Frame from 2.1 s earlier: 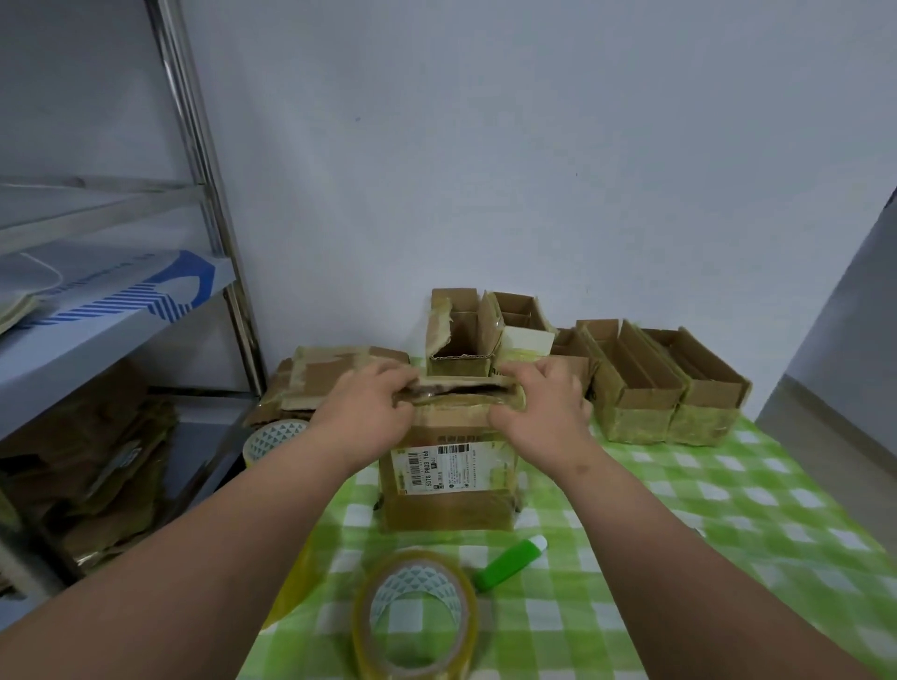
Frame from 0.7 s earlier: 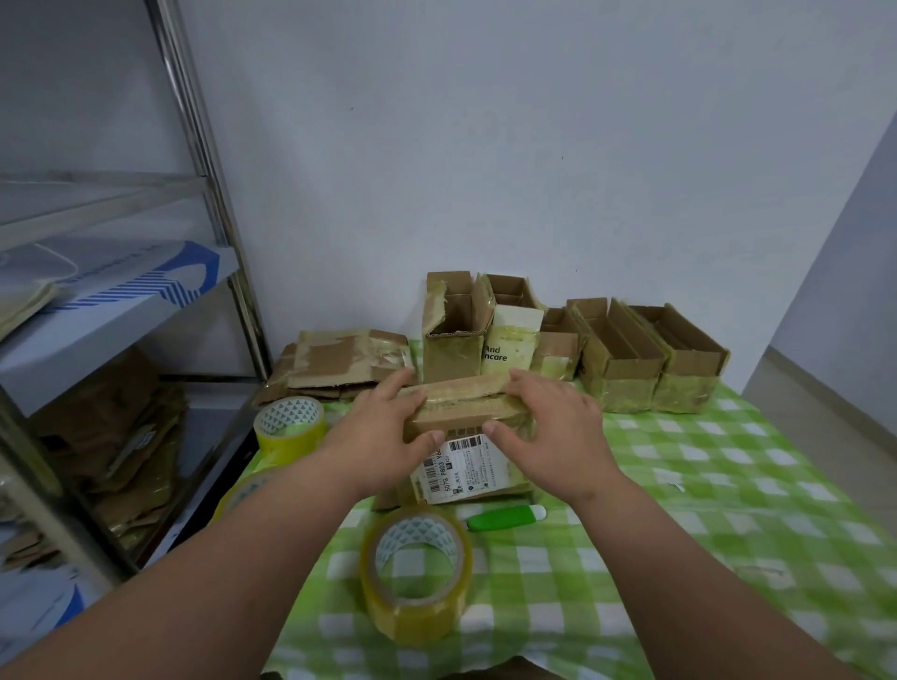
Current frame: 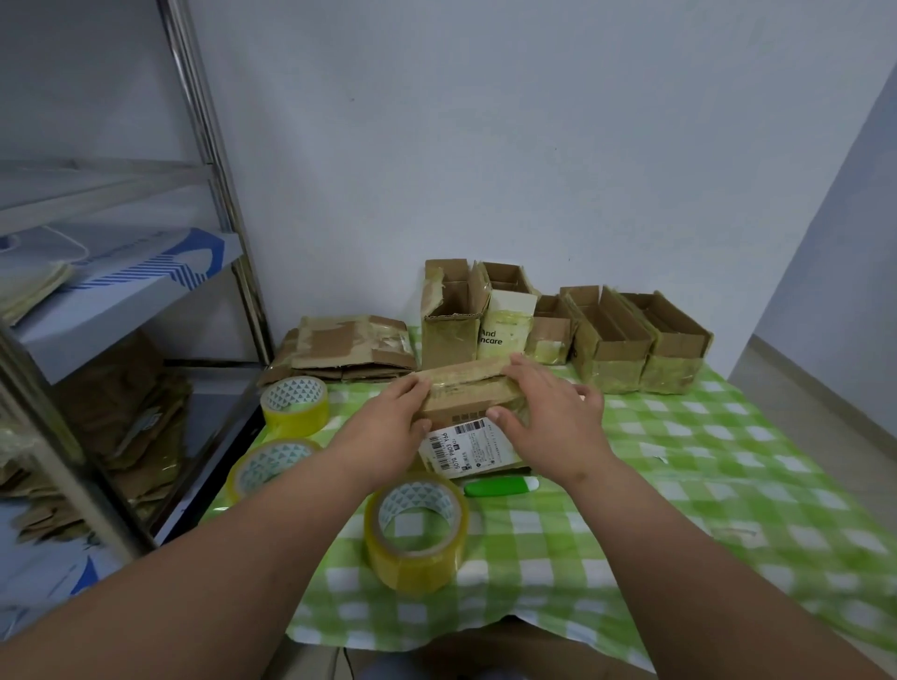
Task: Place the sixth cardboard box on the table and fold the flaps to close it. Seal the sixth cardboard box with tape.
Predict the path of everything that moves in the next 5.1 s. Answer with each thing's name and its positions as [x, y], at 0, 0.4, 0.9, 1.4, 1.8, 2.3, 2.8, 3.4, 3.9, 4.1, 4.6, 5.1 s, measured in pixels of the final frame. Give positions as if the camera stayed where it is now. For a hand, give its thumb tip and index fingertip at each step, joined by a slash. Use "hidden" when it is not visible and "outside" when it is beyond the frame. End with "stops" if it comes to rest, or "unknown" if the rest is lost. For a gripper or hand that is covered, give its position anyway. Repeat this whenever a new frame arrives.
yellow packing tape roll: [416, 530] [416, 530] [413, 528] [426, 472] [439, 434] [457, 346] [524, 309] [602, 330] [615, 374] [611, 384] [596, 406] [574, 443]
left hand: [426, 414]/[426, 370] [423, 413]/[441, 372] [395, 411]/[399, 367] [359, 414]/[372, 408] [393, 380]/[398, 396] [381, 308]/[377, 312] [396, 270]/[395, 272] [353, 315]/[356, 316] [368, 359]/[367, 358] [367, 368]/[369, 367] [404, 417]/[407, 406] [425, 362]/[415, 383]
right hand: [490, 403]/[504, 362] [513, 420]/[516, 369] [416, 535]/[425, 498] [425, 522]/[431, 509] [462, 482]/[455, 456] [479, 346]/[476, 345] [525, 289]/[527, 296] [597, 283]/[607, 305] [587, 322]/[607, 346] [581, 335]/[603, 357] [579, 355]/[568, 360] [547, 390]/[539, 404]

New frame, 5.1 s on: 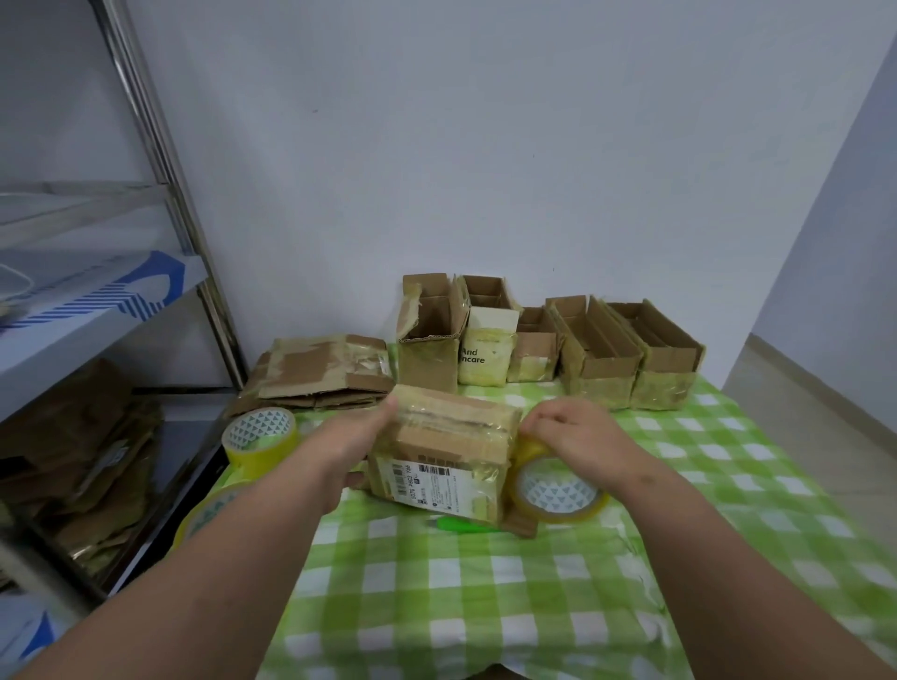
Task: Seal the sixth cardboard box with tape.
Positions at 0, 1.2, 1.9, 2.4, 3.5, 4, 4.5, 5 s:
cardboard box with shipping label: [446, 454] [462, 461] [451, 471] [445, 465] [417, 443] [429, 442] [435, 440] [423, 435]
yellow packing tape roll: [558, 480] [522, 515] [522, 515] [541, 497] [463, 532] [459, 535] [456, 559] [430, 554]
left hand: [394, 394]/[387, 415] [484, 459]/[467, 400] [475, 471]/[443, 410] [460, 460]/[426, 386] [444, 448]/[432, 414] [436, 444]/[437, 407] [448, 461]/[441, 407] [425, 431]/[422, 390]
right hand: [526, 421]/[519, 437] [509, 461]/[484, 411] [473, 469]/[484, 414] [493, 465]/[484, 407] [457, 499]/[467, 469] [464, 520]/[455, 506] [460, 559]/[444, 528] [439, 543]/[423, 521]

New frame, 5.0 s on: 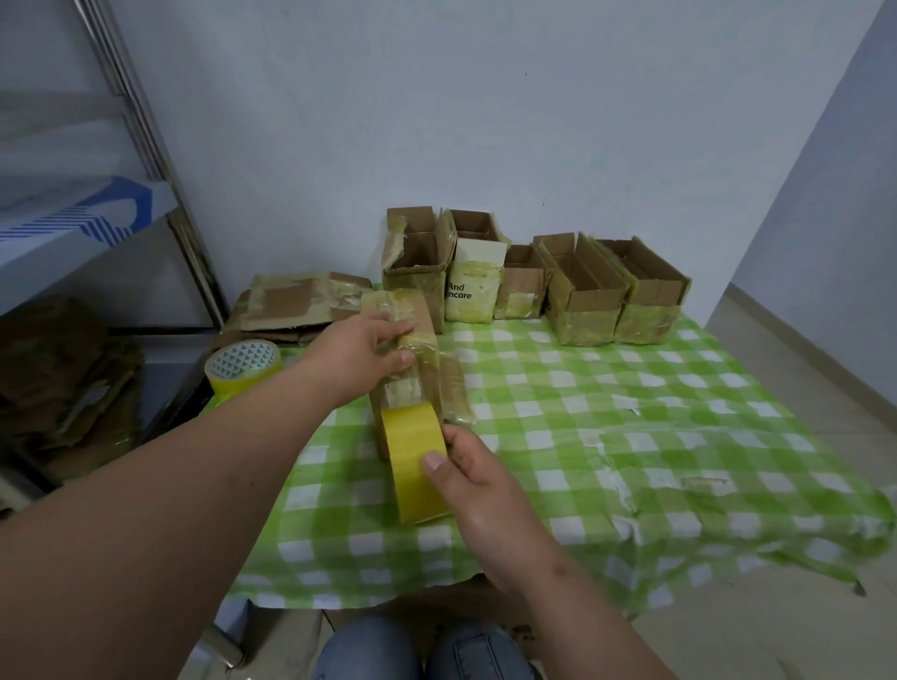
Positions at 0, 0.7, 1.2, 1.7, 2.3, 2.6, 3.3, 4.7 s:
green utility knife: hidden [469, 450] [508, 412] [459, 395] [429, 386] [429, 381] [438, 383] [511, 430]
left hand: [412, 355]/[409, 317] [420, 391]/[404, 333] [427, 387]/[394, 360] [420, 390]/[387, 358] [424, 393]/[393, 355] [423, 391]/[390, 353] [421, 389]/[394, 355] [413, 385]/[392, 348]
right hand: [427, 453]/[411, 433] [469, 448]/[463, 423] [522, 423]/[515, 413] [456, 392]/[450, 386] [428, 374]/[425, 378] [431, 368]/[428, 377] [438, 370]/[439, 374] [390, 424]/[409, 417]

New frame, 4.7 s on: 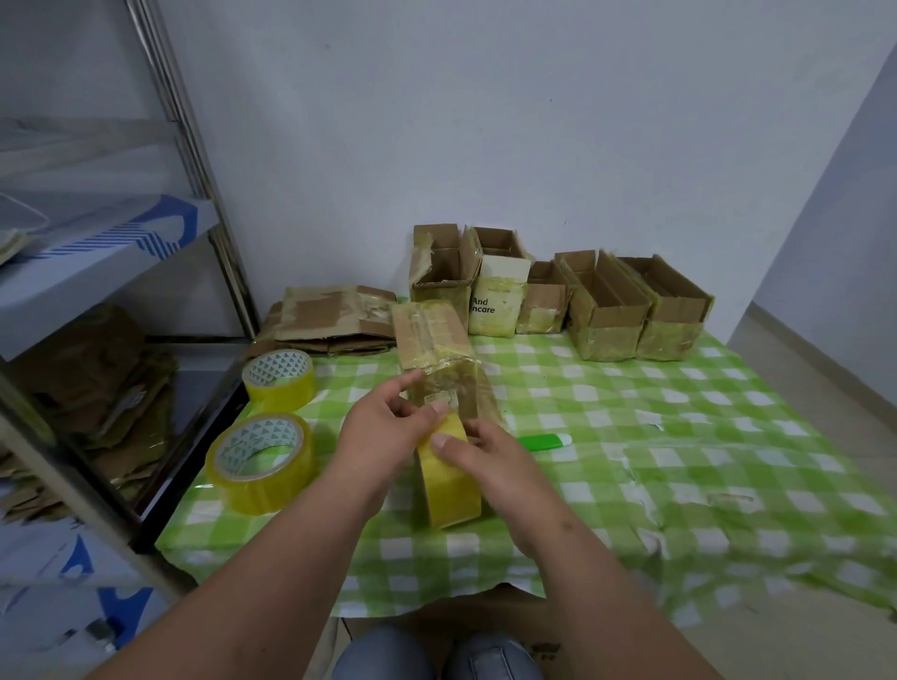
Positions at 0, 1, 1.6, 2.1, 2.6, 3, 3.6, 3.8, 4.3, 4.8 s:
yellow packing tape roll: [448, 472] [471, 438] [470, 470] [486, 428] [502, 387] [532, 357] [531, 365] [528, 364] [519, 396] [517, 400]
left hand: [444, 395]/[424, 360] [408, 364]/[402, 336] [372, 364]/[370, 365] [384, 366]/[385, 362] [368, 340]/[362, 336] [360, 340]/[356, 336] [353, 369]/[349, 373] [357, 374]/[352, 380] [385, 386]/[383, 399] [398, 387]/[391, 379]
right hand: [425, 431]/[438, 426] [457, 416]/[476, 406] [468, 429]/[465, 445] [491, 422]/[498, 422] [502, 378]/[510, 373] [503, 313]/[520, 333] [495, 320]/[520, 336] [490, 309]/[520, 335] [478, 342]/[498, 368] [479, 350]/[494, 358]

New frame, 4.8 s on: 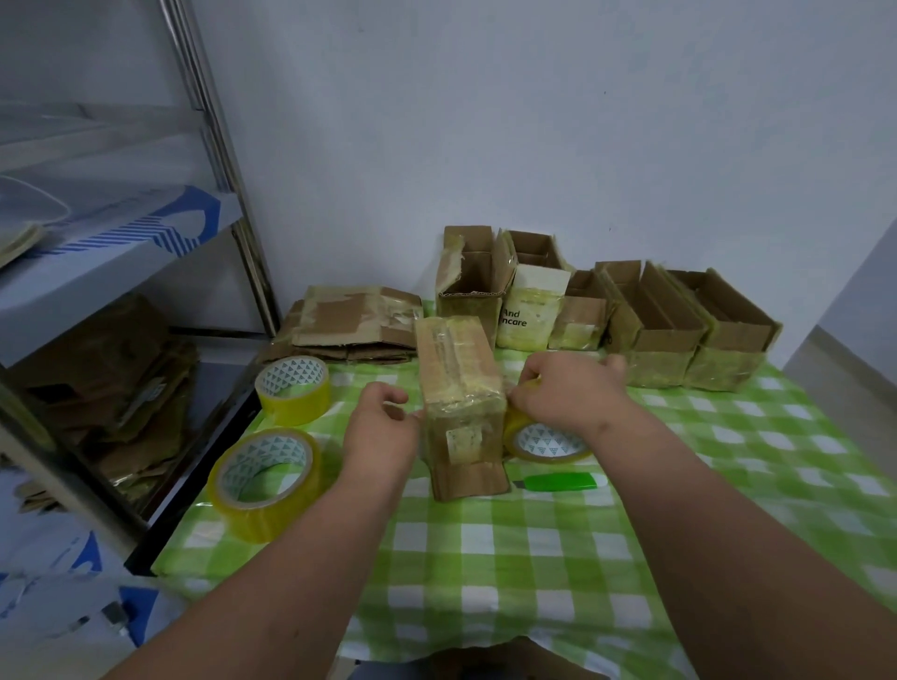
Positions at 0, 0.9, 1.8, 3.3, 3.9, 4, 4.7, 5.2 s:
cardboard box with shipping label: [461, 404] [439, 401] [430, 404] [430, 405] [430, 410] [432, 410] [478, 425] [476, 434]
yellow packing tape roll: [548, 429] [513, 443] [493, 453] hidden [504, 435] [505, 436] [465, 495] [446, 511]
left hand: [419, 410]/[411, 401] [404, 396]/[407, 348] [420, 396]/[409, 359] [430, 394]/[435, 363] [425, 392]/[429, 362] [418, 393]/[419, 359] [449, 414]/[417, 354] [437, 404]/[437, 370]
right hand: [510, 375]/[526, 384] [464, 404]/[479, 393] [447, 396]/[481, 411] [449, 397]/[449, 369] [488, 424]/[507, 366] [482, 428]/[505, 378] [456, 483]/[465, 409] [449, 519]/[458, 460]

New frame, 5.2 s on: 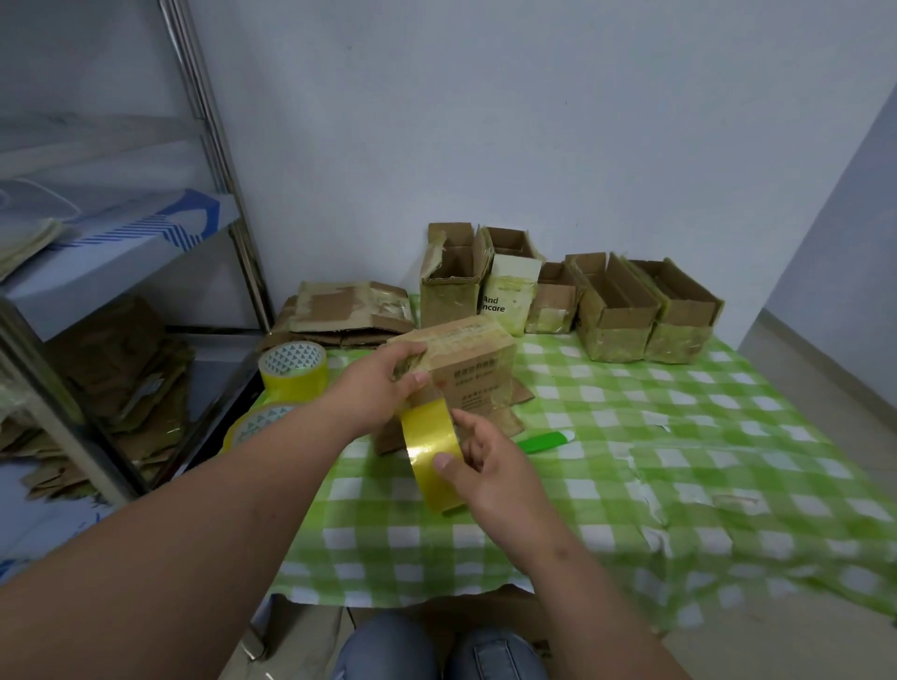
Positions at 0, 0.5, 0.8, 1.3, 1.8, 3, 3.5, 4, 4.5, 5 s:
cardboard box with shipping label: [460, 374] [464, 372] [462, 379] [450, 358] stops
yellow packing tape roll: [436, 454] [445, 467] [440, 471] [449, 470] stops
green utility knife: [542, 442] [542, 442] [542, 442] [542, 442] [518, 455] [450, 392] [424, 396] [418, 397] [439, 372] [439, 392]
left hand: [426, 370]/[425, 343] [417, 354]/[396, 327] [413, 368]/[404, 356] [406, 374]/[392, 386] [421, 410]/[419, 412] [435, 410]/[417, 418] [433, 408]/[416, 418] [431, 406]/[415, 413] [430, 412]/[411, 418] [431, 414]/[413, 419]
right hand: [439, 459]/[445, 413] [445, 454]/[452, 407] [435, 456]/[441, 410] [453, 459]/[456, 407] [528, 449]/[510, 416] [456, 389]/[441, 384] [437, 389]/[426, 390] [432, 390]/[418, 389] [451, 371]/[439, 371] [445, 387]/[435, 388]

